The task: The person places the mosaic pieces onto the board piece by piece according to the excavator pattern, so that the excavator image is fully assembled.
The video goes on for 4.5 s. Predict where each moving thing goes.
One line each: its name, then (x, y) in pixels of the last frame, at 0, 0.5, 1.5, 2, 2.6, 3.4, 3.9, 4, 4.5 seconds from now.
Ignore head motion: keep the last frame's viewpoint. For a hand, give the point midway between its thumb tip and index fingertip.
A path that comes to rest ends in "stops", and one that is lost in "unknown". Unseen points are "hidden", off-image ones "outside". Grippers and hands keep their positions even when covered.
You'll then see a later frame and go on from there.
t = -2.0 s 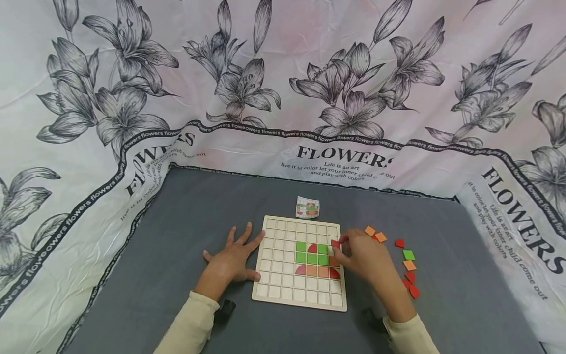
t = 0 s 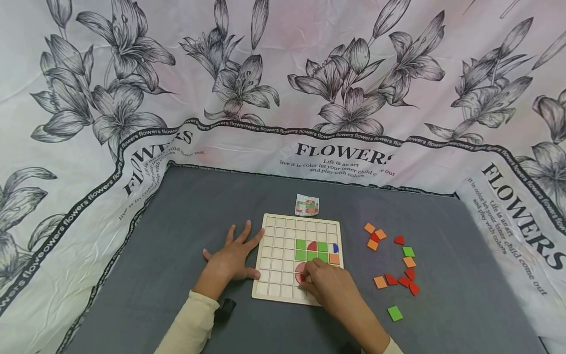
orange square tile: (373, 246) (373, 246) (373, 246) (372, 245) (372, 245) (363, 248) (340, 259) (334, 262) (315, 279)
right hand: (307, 282) (303, 278) (336, 257) (362, 246) (378, 249) (369, 252) (346, 261) (340, 266) (323, 280)

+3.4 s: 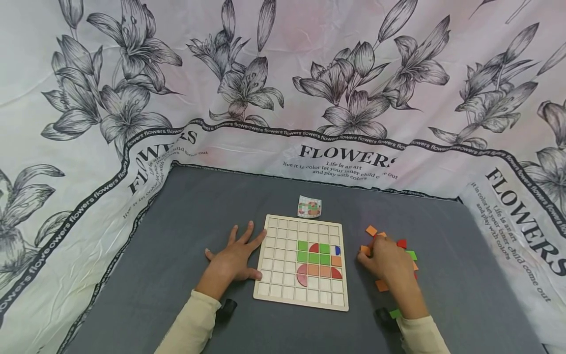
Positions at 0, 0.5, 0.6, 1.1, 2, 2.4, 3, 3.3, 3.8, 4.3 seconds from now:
orange square tile: (365, 251) (342, 261) (336, 264) (317, 281) stops
right hand: (371, 255) (348, 264) (342, 268) (325, 282) (323, 287) (322, 287) (331, 278) (351, 273) (382, 285) (380, 287)

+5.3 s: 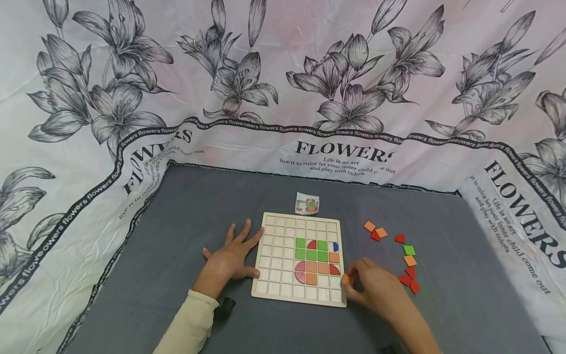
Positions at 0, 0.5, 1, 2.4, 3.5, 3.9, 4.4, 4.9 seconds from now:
orange square tile: (347, 280) (325, 281) stops
red quarter-circle tile: (391, 277) (391, 277) (391, 277) (391, 277) (390, 277) (388, 275) (380, 277) (358, 281)
right hand: (352, 280) (332, 282) (327, 281) (335, 275) (393, 277) (390, 277) (384, 279) (363, 282)

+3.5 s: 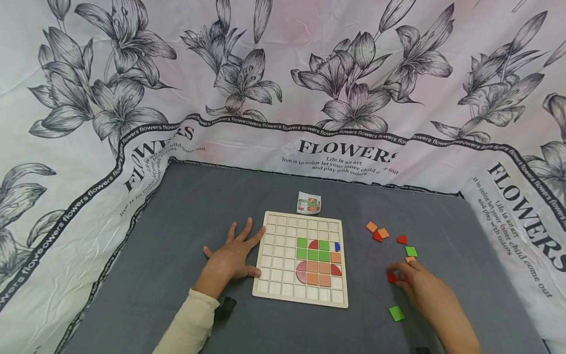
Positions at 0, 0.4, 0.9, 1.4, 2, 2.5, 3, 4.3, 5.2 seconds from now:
red quarter-circle tile: (392, 278) (390, 277) (382, 278) (359, 282) (341, 283) (337, 282) stops
right hand: (394, 278) (392, 278) (386, 280) (365, 283) (347, 285) (341, 286) (341, 285) (349, 276) (382, 240)

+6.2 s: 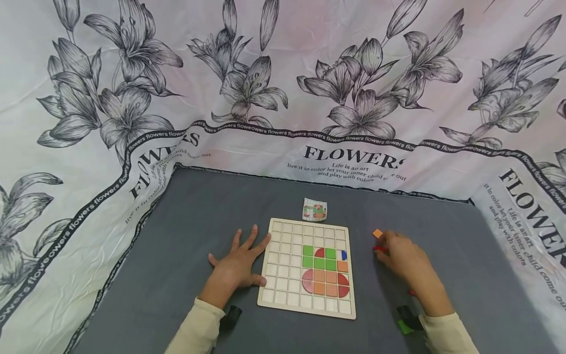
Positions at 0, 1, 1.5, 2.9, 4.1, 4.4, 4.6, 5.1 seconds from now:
red quarter-circle tile: (378, 250) (317, 236) (308, 237) stops
orange square tile: (378, 233) (378, 233) (378, 233) (378, 233) (376, 233) (370, 235) (361, 237) (333, 236)
right hand: (381, 249) (320, 239) (311, 242) (326, 233) (380, 237) (374, 237) (366, 236) (338, 239)

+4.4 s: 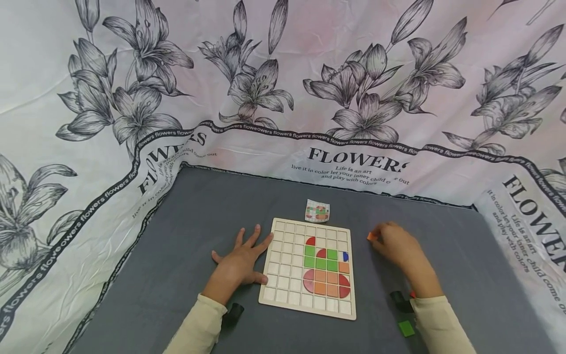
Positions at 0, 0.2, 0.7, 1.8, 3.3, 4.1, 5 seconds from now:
orange square tile: (371, 237) (363, 239) (335, 237) (322, 242) stops
right hand: (375, 240) (368, 239) (340, 240) (325, 242) (326, 242) (330, 244) (387, 237)

